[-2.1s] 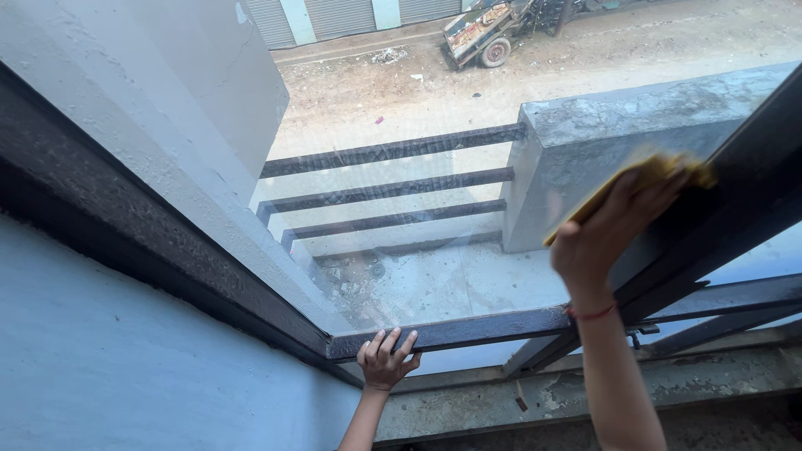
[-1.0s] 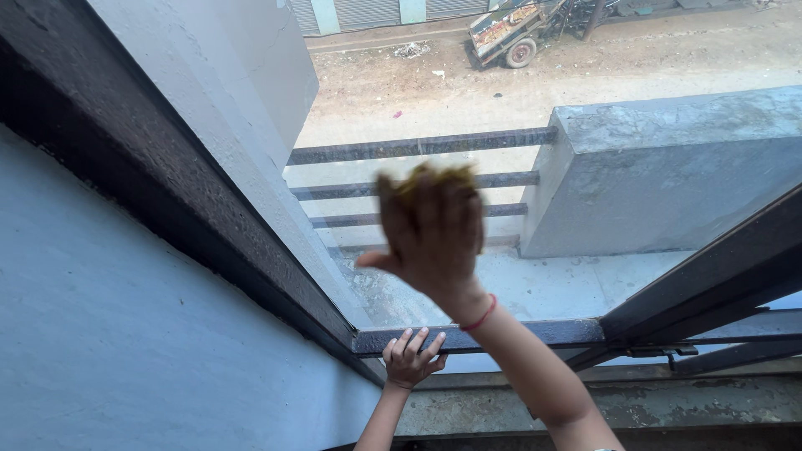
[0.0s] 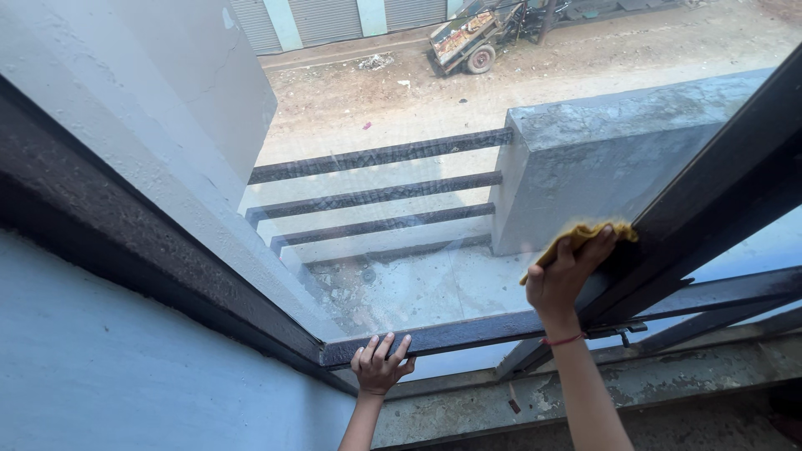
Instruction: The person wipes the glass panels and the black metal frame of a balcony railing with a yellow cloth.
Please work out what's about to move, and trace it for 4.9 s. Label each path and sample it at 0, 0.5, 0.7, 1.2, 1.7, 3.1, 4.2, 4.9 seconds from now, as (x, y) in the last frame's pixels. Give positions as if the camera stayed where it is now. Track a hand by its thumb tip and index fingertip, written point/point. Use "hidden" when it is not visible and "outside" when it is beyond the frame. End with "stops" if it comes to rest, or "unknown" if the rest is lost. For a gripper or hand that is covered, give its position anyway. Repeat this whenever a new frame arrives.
yellow cloth: (579, 244) (664, 113) (668, 71) (668, 72) (658, 107) (629, 141) (563, 251) (555, 269)
right hand: (536, 272)/(568, 236) (595, 186)/(662, 97) (612, 152)/(687, 54) (597, 163)/(662, 54) (584, 185)/(636, 101) (585, 180)/(640, 126) (531, 269)/(565, 247) (522, 285)/(555, 266)

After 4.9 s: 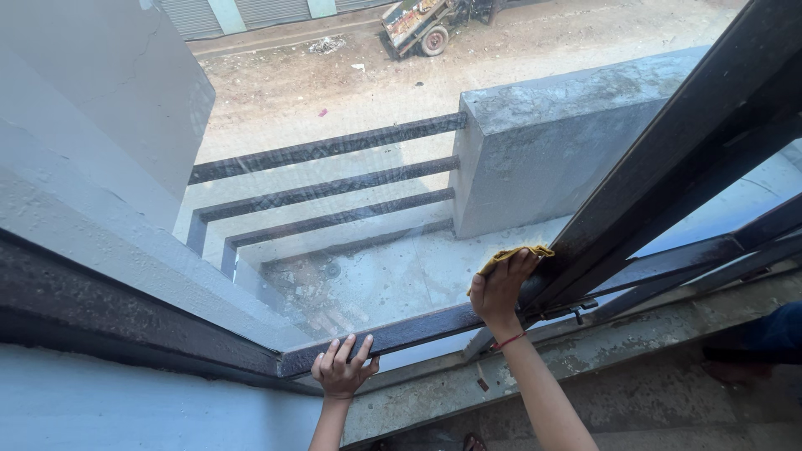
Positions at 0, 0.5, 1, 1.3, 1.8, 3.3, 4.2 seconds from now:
yellow cloth: (510, 259) (524, 218) (605, 50) (609, 42) (422, 84) (451, 120) (553, 143)
right hand: (480, 277)/(509, 257) (487, 245)/(511, 215) (546, 114)/(615, 42) (553, 101)/(624, 32) (372, 156)/(412, 78) (427, 172)/(457, 106) (510, 179)/(569, 139)

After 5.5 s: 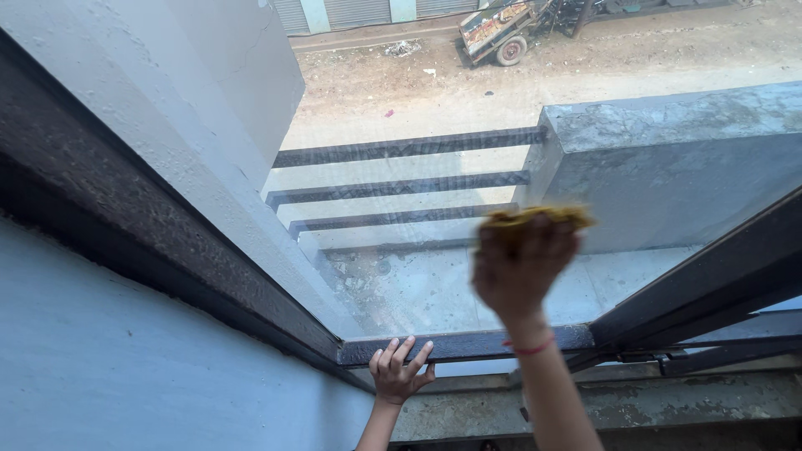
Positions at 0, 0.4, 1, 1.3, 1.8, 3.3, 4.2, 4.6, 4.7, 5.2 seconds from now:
yellow cloth: (533, 225) (719, 135) (620, 268) (573, 293) (518, 311) (542, 313) (613, 229) (608, 160) (592, 168) (510, 286)
right hand: (478, 254)/(488, 226) (659, 199)/(714, 149) (585, 286)/(632, 267) (560, 297)/(607, 289) (539, 311)/(561, 308) (564, 317)/(586, 305) (586, 257)/(614, 219) (591, 170)/(625, 123) (583, 179)/(625, 131) (474, 304)/(495, 290)

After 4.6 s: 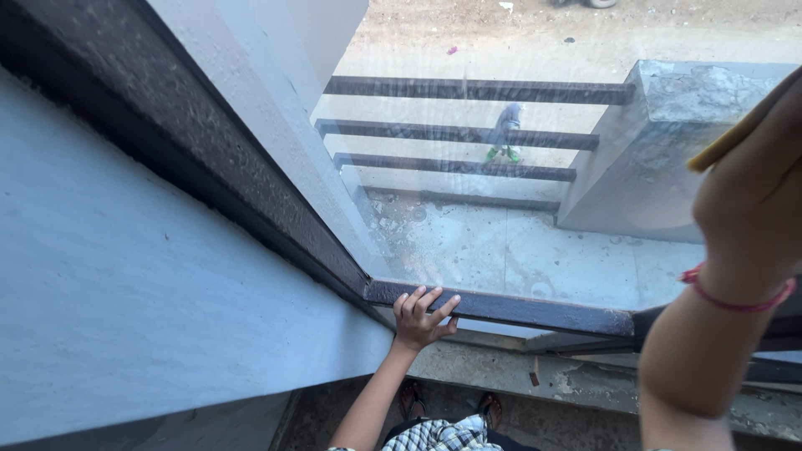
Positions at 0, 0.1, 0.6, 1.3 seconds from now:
yellow cloth: (746, 125) (721, 133) (565, 261) (594, 297)
right hand: (717, 137)/(789, 78) (703, 147)/(788, 88) (520, 272)/(549, 262) (598, 330)/(568, 305)

